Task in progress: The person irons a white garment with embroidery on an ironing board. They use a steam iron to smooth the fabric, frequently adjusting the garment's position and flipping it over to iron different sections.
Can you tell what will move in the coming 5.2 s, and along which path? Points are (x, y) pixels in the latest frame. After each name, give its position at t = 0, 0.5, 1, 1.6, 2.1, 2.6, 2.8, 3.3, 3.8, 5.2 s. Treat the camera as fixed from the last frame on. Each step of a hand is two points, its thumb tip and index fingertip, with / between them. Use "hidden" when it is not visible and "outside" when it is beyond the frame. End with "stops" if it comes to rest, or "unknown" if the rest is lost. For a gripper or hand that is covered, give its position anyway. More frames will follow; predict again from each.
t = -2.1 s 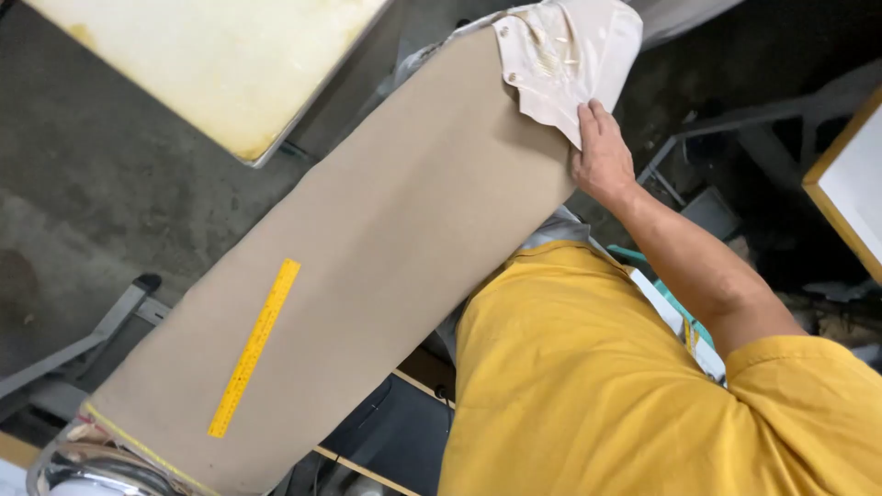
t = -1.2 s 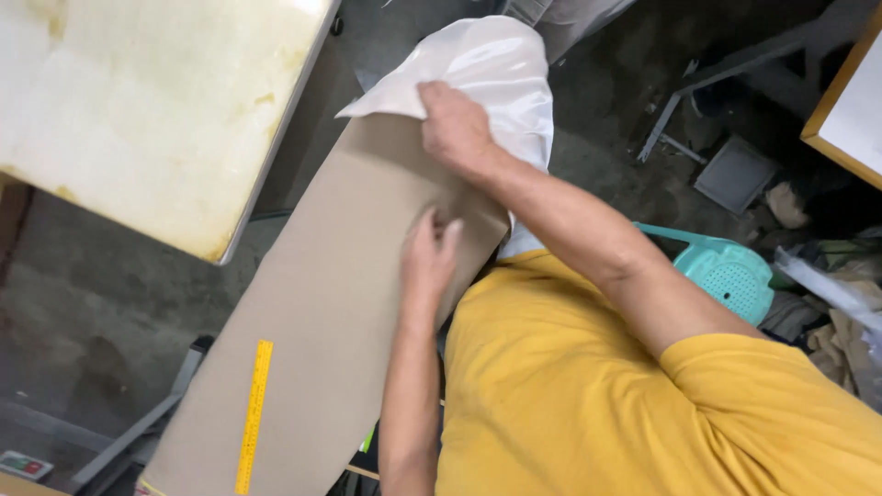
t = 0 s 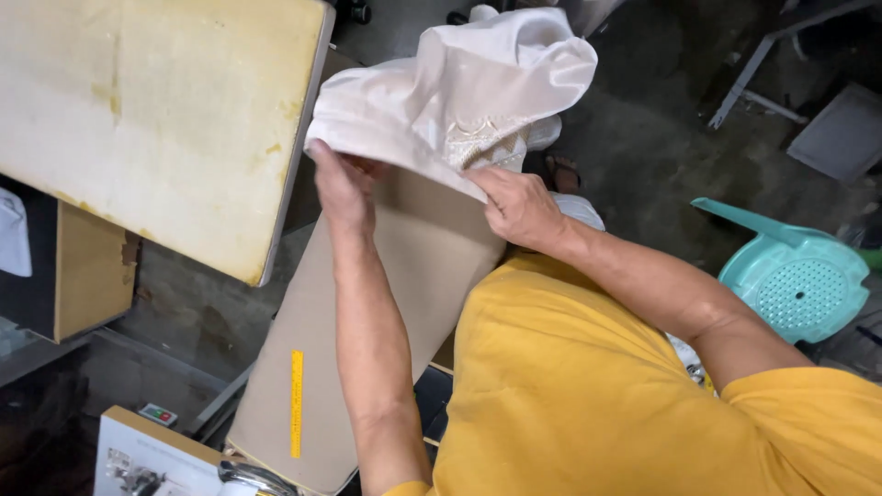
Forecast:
white embroidered garment: (455, 99) (467, 86) (471, 127) (478, 146) (483, 134) (468, 144) (459, 145) (452, 157) (447, 157) (447, 147)
left hand: (309, 141)/(356, 133) (510, 200)/(490, 181) (389, 191)/(392, 188) (444, 241)/(440, 227) (412, 127)/(385, 126) (494, 226)/(488, 225) (458, 230)/(450, 218) (391, 185)/(377, 193) (410, 198)/(372, 185) (498, 104)/(487, 66)
right hand: (486, 192)/(462, 177) (435, 135)/(432, 142) (469, 181)/(464, 157) (489, 234)/(492, 233) (511, 234)/(515, 236) (503, 170)/(490, 117) (500, 195)/(474, 146) (489, 205)/(468, 187) (489, 154)/(471, 104) (509, 90)/(511, 46)

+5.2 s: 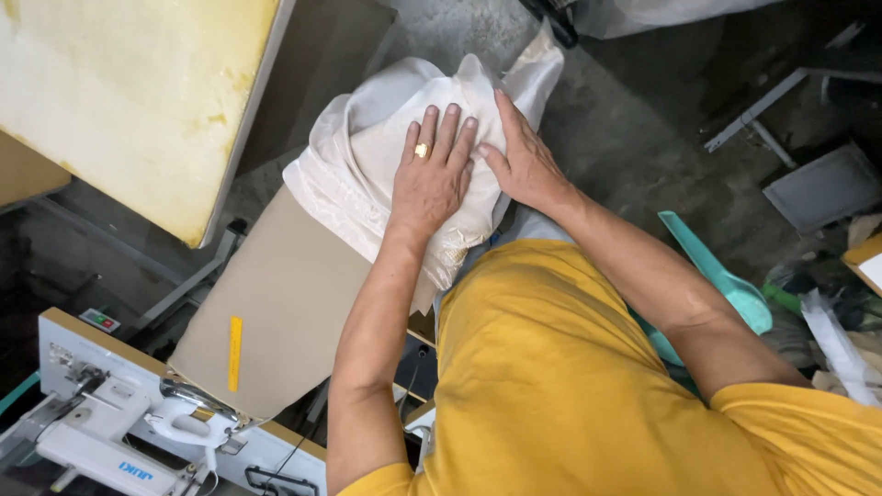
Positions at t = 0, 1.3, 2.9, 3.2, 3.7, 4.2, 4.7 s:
white embroidered garment: (413, 158) (436, 156) (435, 144) (450, 167) stops
chrome iron with white handle: (196, 416) (196, 416) hidden (223, 349) (457, 137) (453, 118) (466, 110)
left hand: (468, 155)/(465, 114) (426, 197)/(393, 161) unknown
right hand: (484, 145)/(499, 92) (480, 157)/(486, 102) (489, 143)/(518, 106) (492, 152)/(532, 110) (484, 162)/(528, 118) (505, 131)/(525, 92) (511, 136)/(529, 96)

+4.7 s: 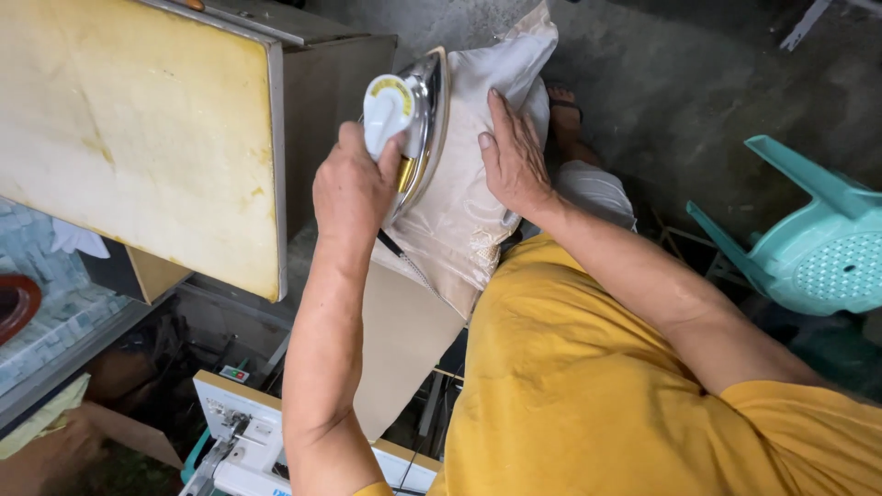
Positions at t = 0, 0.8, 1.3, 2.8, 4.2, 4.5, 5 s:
chrome iron with white handle: (402, 145) (436, 102) (443, 148) (436, 99) (277, 233) (287, 257) (417, 186)
left hand: (404, 144)/(366, 154) (401, 103)/(363, 106) (418, 167)/(378, 160) (406, 112)/(367, 116) (275, 229)/(255, 240) (302, 235)/(283, 242) (404, 180)/(368, 181)
right hand: (486, 138)/(493, 94) (486, 140)/(492, 94) (494, 136)/(499, 96) (494, 140)/(492, 97) (406, 229)/(385, 181) (420, 217)/(404, 181) (474, 124)/(478, 89)

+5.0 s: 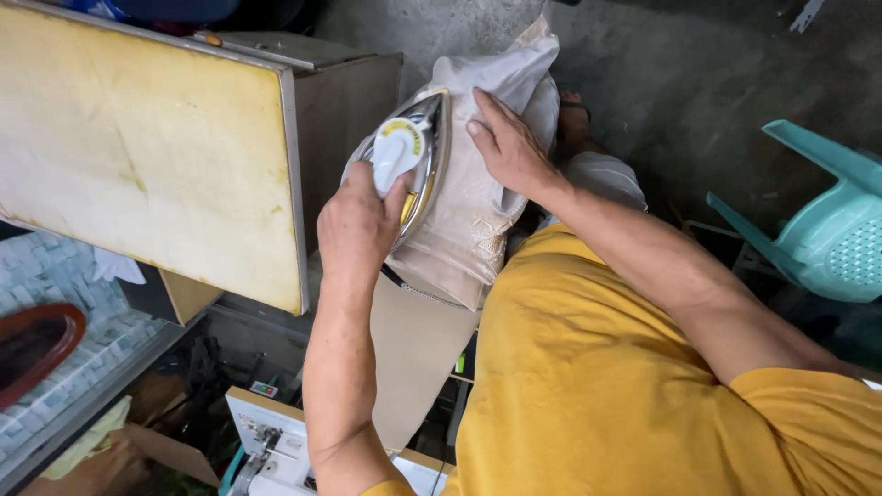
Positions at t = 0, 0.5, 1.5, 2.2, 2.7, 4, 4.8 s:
chrome iron with white handle: (400, 172) (402, 172) (382, 193) (429, 162) (426, 151) (424, 134) (395, 137)
left hand: (405, 181)/(371, 186) (404, 186)/(366, 189) (387, 205)/(352, 210) (437, 179)/(396, 177) (433, 147)/(390, 147) (433, 115)/(388, 117) (392, 121)/(356, 134)
right hand: (473, 124)/(474, 90) (471, 130)/(469, 92) (477, 127)/(468, 91) (496, 121)/(481, 108) (495, 123)/(483, 122) stops

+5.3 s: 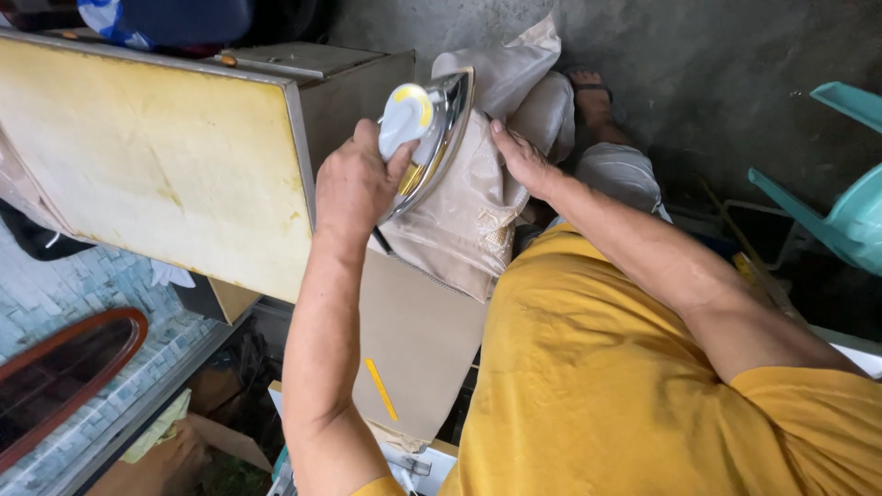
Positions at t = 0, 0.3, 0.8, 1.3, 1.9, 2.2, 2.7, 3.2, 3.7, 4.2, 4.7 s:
chrome iron with white handle: (416, 145) (420, 140) (421, 148) (405, 157) (410, 137) (402, 141) (420, 151) (409, 146) (402, 143) (377, 164) (374, 174)
left hand: (413, 149)/(372, 148) (424, 119)/(382, 126) (426, 143)/(381, 145) (404, 184)/(381, 164) (398, 157)/(379, 136) (396, 166)/(376, 146) (420, 181)/(400, 152) (407, 177)/(391, 147) (375, 156)/(390, 152) (354, 188)/(373, 166) (365, 194)/(375, 182)
right hand: (491, 120)/(481, 123) (490, 118)/(479, 118) (494, 120)/(479, 113) (526, 171)/(528, 139) (465, 234)/(455, 201) (464, 227)/(456, 187) (473, 237)/(457, 219) (474, 237)/(460, 222) (468, 273)/(448, 243) (475, 286)/(452, 244) (472, 285)/(454, 249)

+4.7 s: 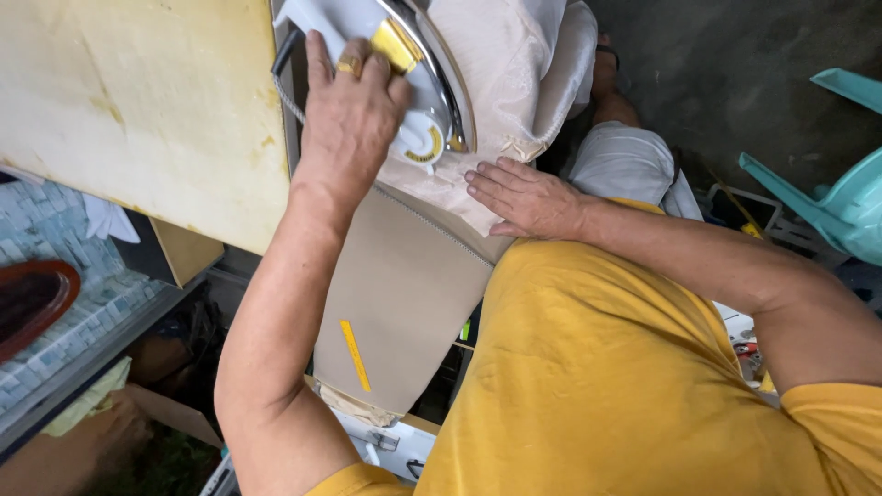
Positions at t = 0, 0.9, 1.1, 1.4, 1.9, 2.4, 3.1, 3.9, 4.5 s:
white embroidered garment: (485, 96) (485, 96) (485, 96) (485, 96) (485, 96) (485, 96) (485, 96) (485, 96) (448, 93)
chrome iron with white handle: (389, 76) (450, 18) (453, 31) (419, 41) (388, 68) (374, 48) (410, 47) (369, 300) (363, 296)
left hand: (374, 102)/(388, 85) (421, 25)/(430, 5) (429, 45)/(442, 33) (393, 54)/(400, 51) (356, 107)/(381, 84) (359, 79)/(366, 77) (366, 40)/(368, 47) (363, 292)/(332, 297) (380, 173)/(386, 166)
right hand: (485, 232)/(469, 188) (484, 233)/(467, 190) (486, 234)/(467, 191) (487, 233)/(467, 189) (487, 234)/(468, 191) (486, 234)/(467, 191) (485, 245)/(465, 190) (482, 216)/(462, 187) (475, 160)/(460, 98)

